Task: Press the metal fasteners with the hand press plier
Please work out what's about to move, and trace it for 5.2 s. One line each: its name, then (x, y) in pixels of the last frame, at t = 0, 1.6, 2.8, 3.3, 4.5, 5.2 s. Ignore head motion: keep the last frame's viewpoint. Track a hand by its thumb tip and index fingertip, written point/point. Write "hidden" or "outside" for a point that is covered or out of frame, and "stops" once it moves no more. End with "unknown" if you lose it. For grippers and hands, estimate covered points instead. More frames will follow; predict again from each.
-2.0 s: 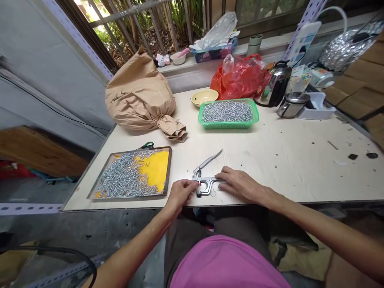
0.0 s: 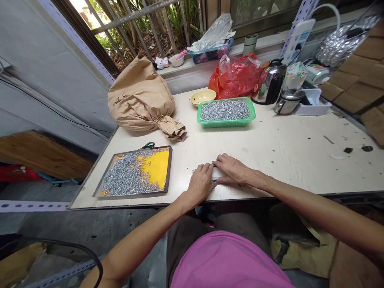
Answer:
silver hand press plier: (214, 172) (197, 179) (202, 178) (202, 180) (204, 175) (204, 174)
left hand: (216, 183)/(215, 169) (224, 190)/(225, 183) (226, 188)/(225, 182) (154, 157)/(159, 155) (192, 176)/(190, 181) (200, 179)/(195, 187)
right hand: (218, 180)/(215, 168) (196, 180)/(198, 182) (220, 103)/(219, 100) (222, 169)/(217, 166) (222, 175)/(219, 177) (227, 175)/(221, 177)

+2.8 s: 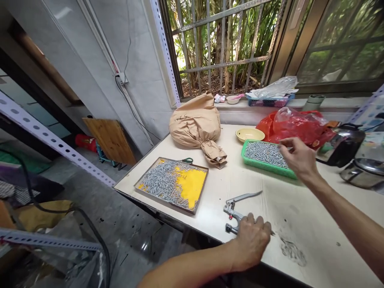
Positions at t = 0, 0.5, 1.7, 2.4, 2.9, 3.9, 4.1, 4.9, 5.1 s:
silver hand press plier: (236, 214) (239, 216) (241, 211) (243, 210) (244, 213) (246, 214) (246, 215) (264, 216) (263, 216)
small metal fastener: hidden hidden (230, 207) (233, 214) (233, 219) (233, 222) (233, 223) hidden hidden
left hand: (264, 241)/(266, 232) (194, 171)/(197, 170) (232, 207)/(226, 211) (236, 213)/(229, 220) (236, 221)/(230, 227) (234, 222)/(231, 228) (238, 221)/(231, 227) (255, 225)/(259, 208) (256, 221)/(254, 214)
right hand: (282, 146)/(280, 142) (267, 215)/(260, 209) (265, 222)/(258, 223) (271, 225)/(262, 224) (271, 229)/(263, 228) (256, 226)/(251, 197) (256, 226)/(254, 202) (262, 230)/(259, 211) (261, 220)/(260, 216)

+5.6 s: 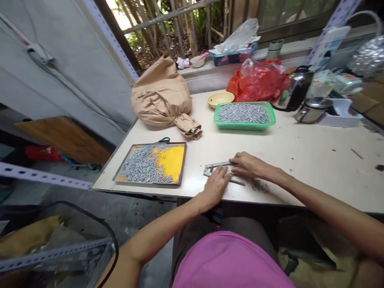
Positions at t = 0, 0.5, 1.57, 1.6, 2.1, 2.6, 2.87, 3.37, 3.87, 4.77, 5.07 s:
silver hand press plier: (216, 168) (211, 179) (212, 177) (212, 177) (219, 173) (226, 168) stops
small metal fastener: hidden hidden hidden hidden (205, 172) hidden hidden hidden (210, 176) (212, 178) (212, 179)
left hand: (228, 180)/(232, 175) (211, 177)/(215, 171) (164, 156)/(167, 159) (164, 157)/(167, 160) (204, 174)/(202, 175) (208, 177)/(204, 179) (208, 178)/(204, 179) (202, 176)/(198, 180) (211, 172)/(209, 175) (214, 178)/(210, 182) (214, 179)/(209, 184)
right hand: (231, 171)/(231, 167) (233, 160)/(231, 164) (233, 162)/(230, 164) (233, 162)/(230, 164) (235, 158)/(232, 160) (244, 156)/(238, 157) (222, 172)/(221, 174) (208, 162)/(207, 162) (230, 147)/(230, 147) (234, 175)/(233, 176) (231, 181)/(226, 157)

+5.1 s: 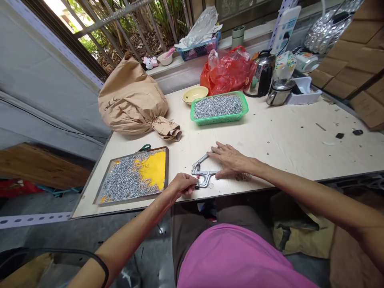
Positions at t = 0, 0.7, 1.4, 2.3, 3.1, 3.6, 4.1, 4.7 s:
silver hand press plier: (204, 172) (205, 171) (207, 171) (189, 180) (196, 186) (195, 186) (195, 183) (197, 182)
left hand: (200, 181)/(196, 186) (205, 179)/(203, 169) (209, 176)/(207, 173) (206, 186)/(210, 183) (144, 165)/(147, 166) (144, 164)/(146, 164) (158, 131)/(162, 133) (184, 170)/(183, 168)
right hand: (217, 178)/(208, 155) (214, 176)/(205, 162) (211, 174)/(213, 171) (211, 158)/(212, 163) (212, 158)/(212, 163) (211, 158)/(212, 163) (209, 157)/(209, 161) (211, 158)/(208, 161)

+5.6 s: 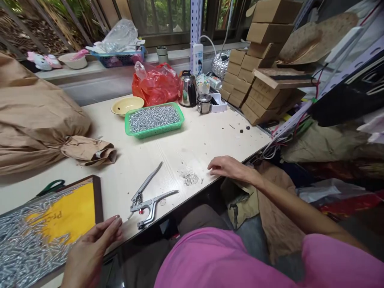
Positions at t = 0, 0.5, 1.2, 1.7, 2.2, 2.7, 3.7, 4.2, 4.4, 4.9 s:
silver hand press plier: (148, 203) (148, 203) (149, 211) (150, 209) (151, 208) (154, 206) (161, 196) (148, 205) (150, 212) (162, 188)
small metal fastener: (123, 223) (122, 230) (138, 224) (142, 224) (144, 224) (139, 224) (129, 224) (129, 224) hidden hidden
right hand: (211, 173)/(209, 171) (196, 181)/(197, 185) (171, 203)/(170, 200) (173, 199)/(175, 202) (172, 204)/(157, 182) (171, 202)/(168, 193) (169, 203)/(166, 192) (165, 184)/(165, 183) (162, 211)/(163, 206) (174, 193)/(171, 194)

